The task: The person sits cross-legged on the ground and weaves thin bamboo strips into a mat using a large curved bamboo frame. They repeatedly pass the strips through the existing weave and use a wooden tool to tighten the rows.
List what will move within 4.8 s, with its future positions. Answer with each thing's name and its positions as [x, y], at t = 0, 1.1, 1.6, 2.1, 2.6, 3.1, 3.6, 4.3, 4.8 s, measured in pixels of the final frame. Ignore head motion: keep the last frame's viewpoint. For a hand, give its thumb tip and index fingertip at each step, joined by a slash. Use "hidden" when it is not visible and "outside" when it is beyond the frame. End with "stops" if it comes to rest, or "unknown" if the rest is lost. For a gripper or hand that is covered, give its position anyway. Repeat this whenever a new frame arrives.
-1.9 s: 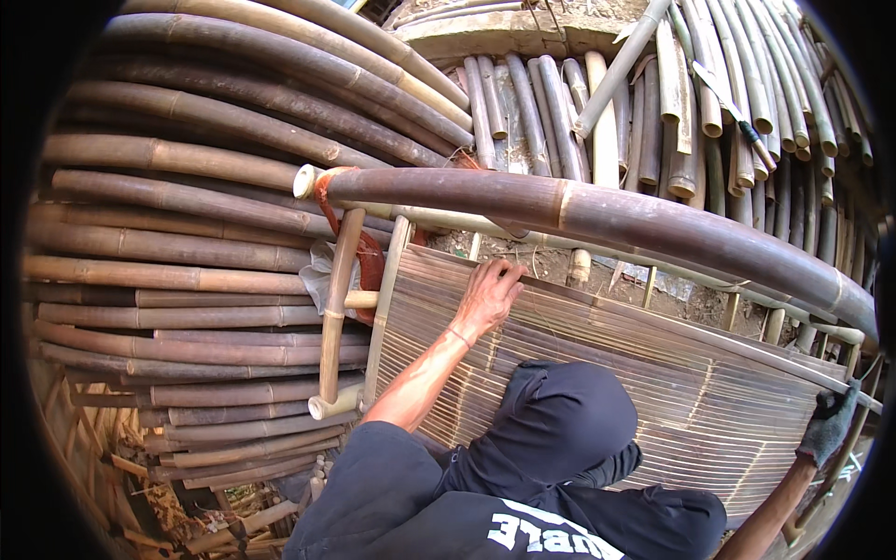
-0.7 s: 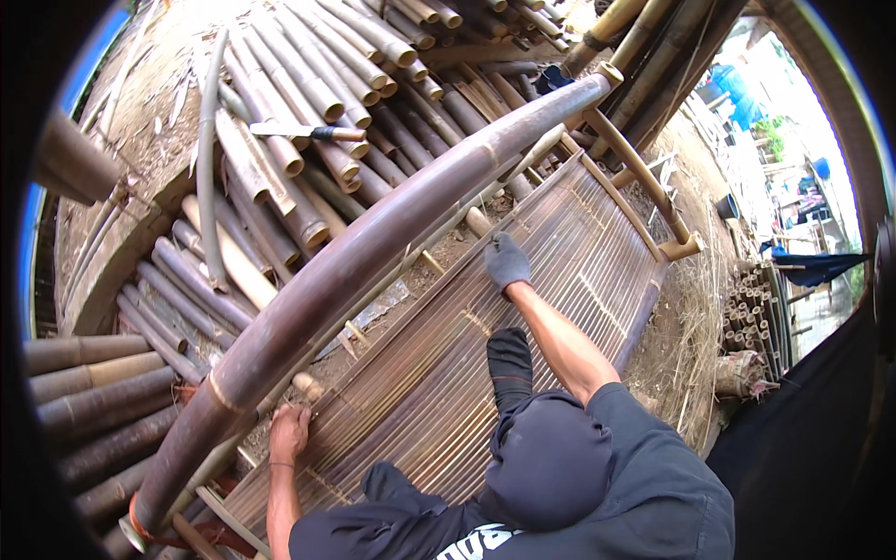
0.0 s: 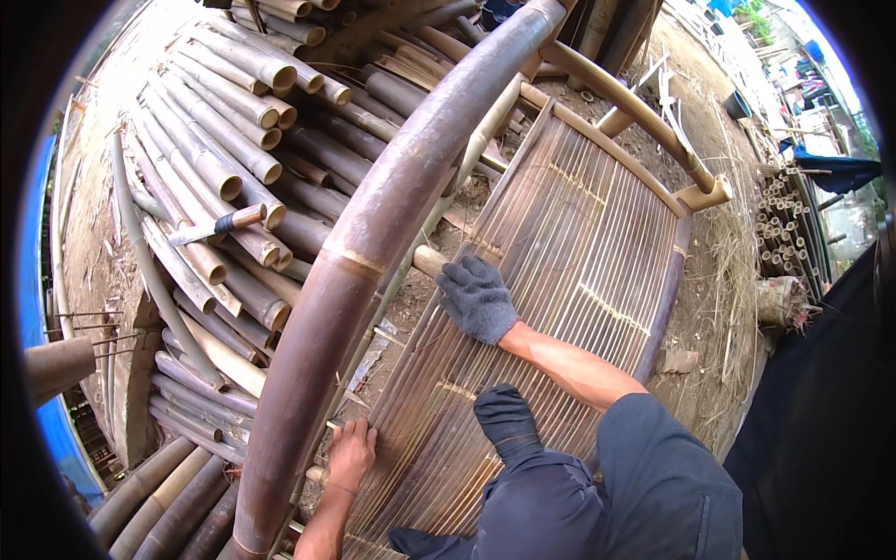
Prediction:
long thin bamboo strip: [419, 332] [419, 304] [418, 308] [429, 310] [414, 354] [398, 356] [414, 348] [394, 394] [411, 349]
left hand: [375, 432]/[366, 428] [340, 458]/[337, 477] [336, 451]/[336, 472] [380, 416]/[373, 414] [385, 403]/[382, 405] [387, 376]/[384, 365] [419, 350]/[412, 357] [401, 348]/[398, 343] [401, 353]/[406, 357]
right hand: [447, 297]/[444, 276] [469, 206]/[474, 191] [475, 191]/[482, 188] [485, 210]/[490, 194] [506, 260]/[500, 245] [438, 341]/[437, 333] [449, 372]/[465, 368] [405, 315]/[401, 306] [460, 245]/[454, 227]

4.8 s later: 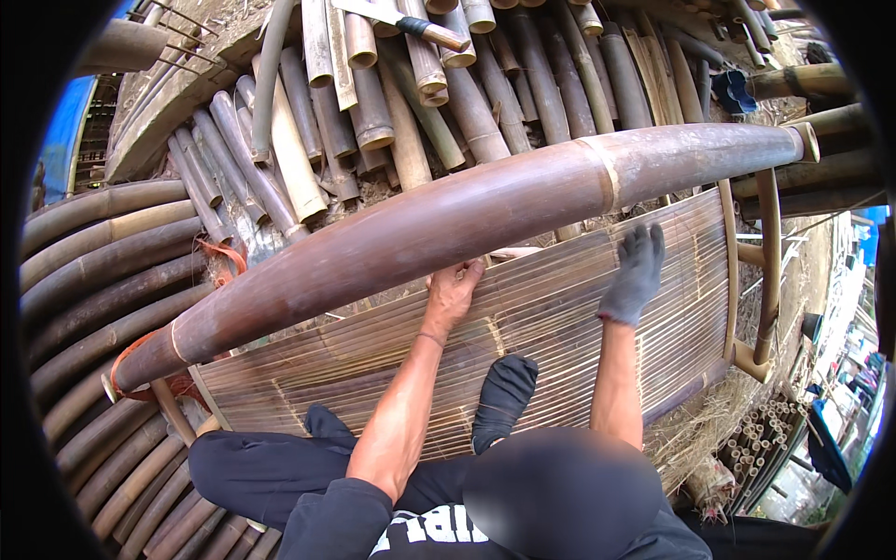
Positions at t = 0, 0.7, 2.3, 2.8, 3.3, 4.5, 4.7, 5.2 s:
long thin bamboo strip: [487, 269] [491, 267] [427, 282] [500, 254] [500, 254] [498, 246] [500, 256] [500, 264]
left hand: [481, 266]/[478, 271] [483, 273]/[471, 252] [482, 270]/[483, 266] [636, 201]/[641, 134] [615, 210]/[630, 128] [633, 216]/[613, 223] [633, 217]/[614, 223] [643, 221]/[634, 215]
right hand: [619, 234]/[621, 215] [700, 345]/[699, 342] [559, 297]/[568, 316] [692, 404]/[699, 391] [709, 256]/[711, 249] [682, 189]/[684, 199] [684, 183]/[694, 178] [672, 236]/[676, 241]

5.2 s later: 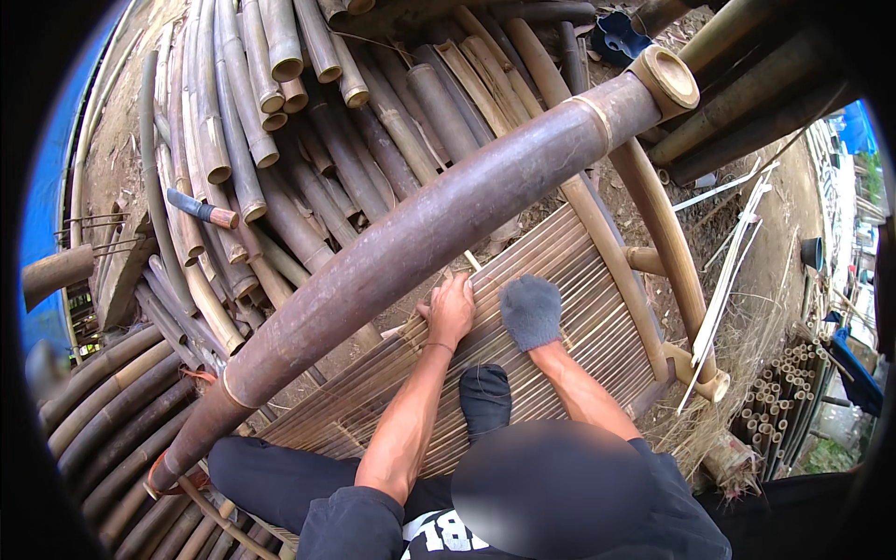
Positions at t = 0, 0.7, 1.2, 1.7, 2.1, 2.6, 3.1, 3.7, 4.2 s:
right hand: [502, 292]/[514, 293] [524, 207]/[528, 208] [490, 249]/[487, 236] [648, 283]/[635, 282] [750, 243]/[738, 241] [872, 351]/[869, 330] unknown

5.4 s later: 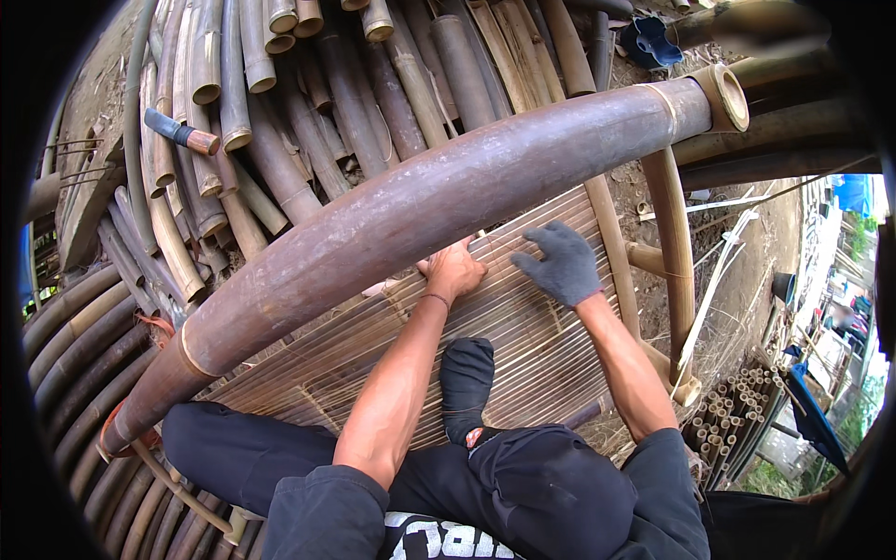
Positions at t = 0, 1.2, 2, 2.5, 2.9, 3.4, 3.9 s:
long thin bamboo strip: [367, 302] [361, 306] [305, 331] stops
thin binding wire: hidden hidden hidden hidden [285, 383] [219, 417] hidden
left hand: [481, 266]/[470, 240] [492, 279]/[470, 246] [371, 359]/[381, 339] [261, 397]/[263, 389] [259, 389]/[258, 384] [206, 411]/[207, 396] [281, 411]/[278, 400]
right hand: [522, 252]/[534, 238] [531, 254]/[537, 265] [584, 351]/[584, 355] [530, 392]/[538, 377] [317, 411]/[320, 377] [220, 432]/[240, 422] [801, 380]/[817, 348]

